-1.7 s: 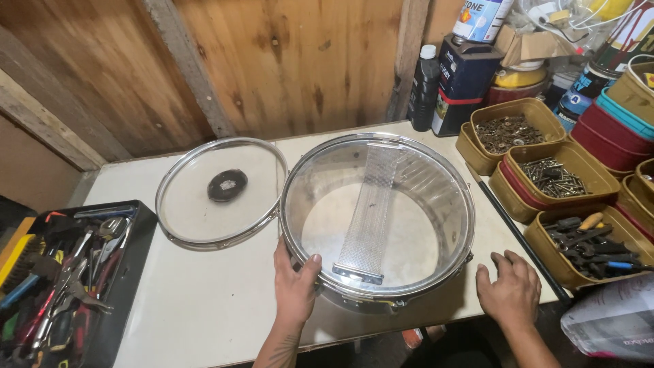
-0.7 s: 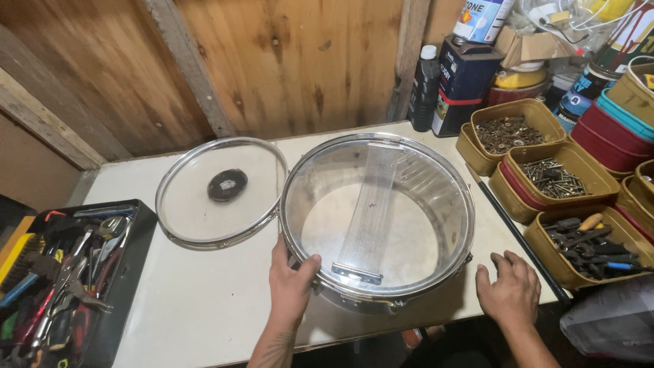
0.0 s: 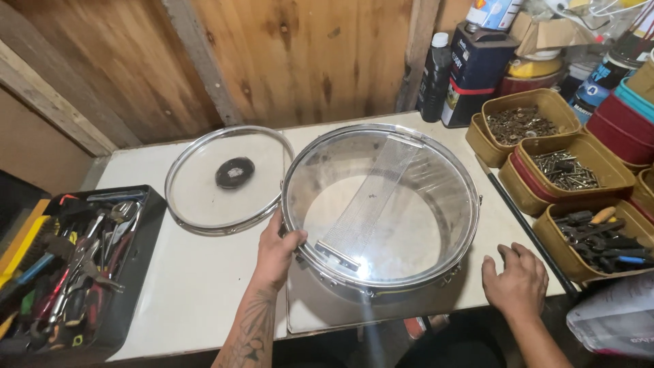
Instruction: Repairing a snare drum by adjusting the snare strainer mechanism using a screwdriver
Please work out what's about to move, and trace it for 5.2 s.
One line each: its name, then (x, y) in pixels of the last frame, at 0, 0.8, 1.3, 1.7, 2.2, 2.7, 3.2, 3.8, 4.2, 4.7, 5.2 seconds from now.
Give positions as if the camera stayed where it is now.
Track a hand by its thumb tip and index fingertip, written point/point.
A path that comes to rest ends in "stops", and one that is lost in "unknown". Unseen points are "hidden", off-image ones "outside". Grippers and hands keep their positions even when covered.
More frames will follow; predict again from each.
left hand: (303, 233)/(297, 204) (295, 229)/(290, 200) (295, 229)/(292, 204) (295, 229)/(287, 200) (295, 228)/(288, 202) (294, 229)/(288, 202) (295, 229)/(287, 201) (295, 229)/(286, 201) (294, 229)/(287, 201) (296, 229)/(290, 203) (315, 254)/(276, 236)

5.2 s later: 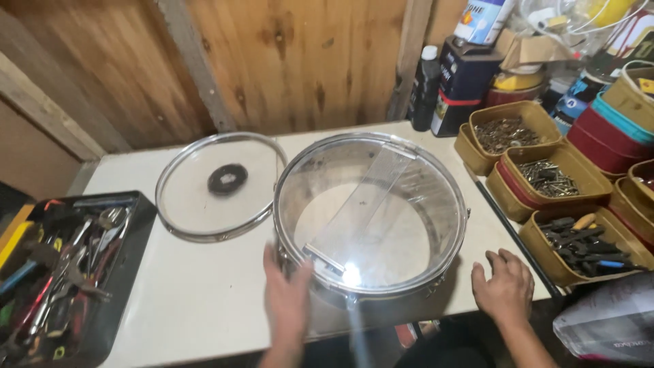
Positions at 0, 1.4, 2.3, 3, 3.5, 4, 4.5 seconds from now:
chrome snare drum with clear head: (370, 216) (351, 212) (347, 218) (348, 218) (350, 221) (355, 223) (357, 223)
left hand: (309, 259)/(269, 241) (281, 238)/(256, 208) (277, 219)/(265, 192) (276, 223)/(279, 214) (270, 224)/(276, 219) (273, 225)/(276, 212) (272, 224)/(271, 212)
right hand: (477, 267)/(488, 254) (471, 249)/(473, 243) (450, 251)/(448, 234) (453, 244)/(447, 236) (454, 246)/(449, 235) (453, 251)/(448, 240) (458, 245)/(453, 238)

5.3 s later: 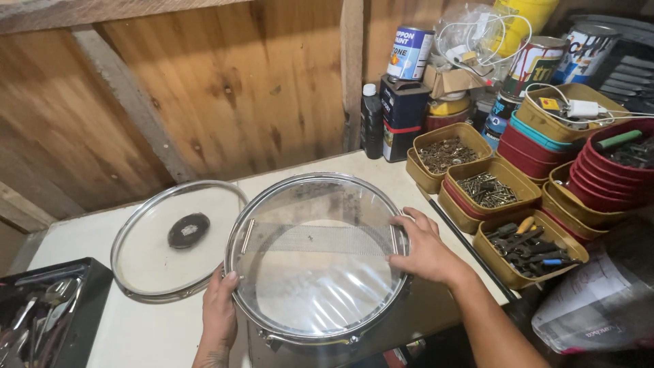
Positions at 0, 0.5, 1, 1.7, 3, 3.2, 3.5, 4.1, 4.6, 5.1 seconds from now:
left hand: (233, 273)/(228, 260) (232, 274)/(236, 259) (233, 274)/(237, 261) (232, 275)/(235, 260) (231, 255)/(219, 247) (243, 230)/(231, 236) (258, 229)/(239, 234) (251, 233)/(242, 238) (259, 234)/(244, 232) (241, 237)/(229, 231)
right hand: (392, 261)/(389, 223) (414, 239)/(411, 222) (413, 280)/(408, 277) (419, 270)/(407, 269) (422, 277)/(407, 269) (421, 277)/(410, 271) (422, 276)/(408, 269) (423, 275)/(411, 268) (423, 276)/(413, 268) (419, 271)/(405, 262)

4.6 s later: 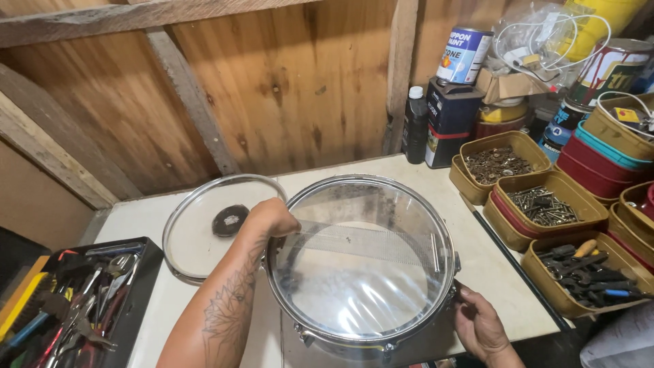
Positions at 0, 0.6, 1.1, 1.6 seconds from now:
left hand: (297, 230)/(283, 228) (280, 232)/(269, 225) (263, 263)/(266, 262) (337, 321)/(279, 291)
right hand: (461, 290)/(450, 280) (457, 285)/(442, 273) (460, 287)/(443, 278) (458, 286)/(441, 267)

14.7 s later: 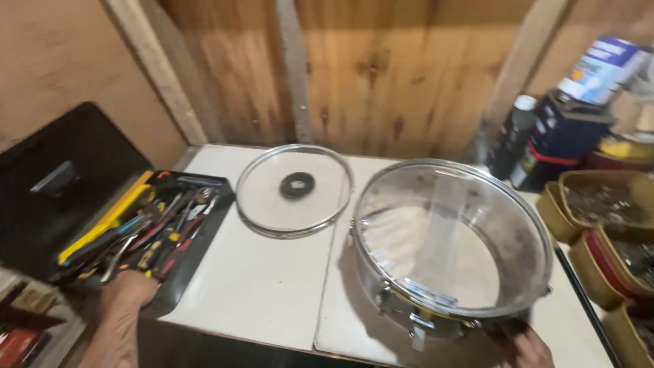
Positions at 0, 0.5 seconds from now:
left hand: (153, 282)/(136, 288) (139, 274)/(116, 278)
right hand: (505, 346)/(489, 325) (502, 331)/(495, 321)

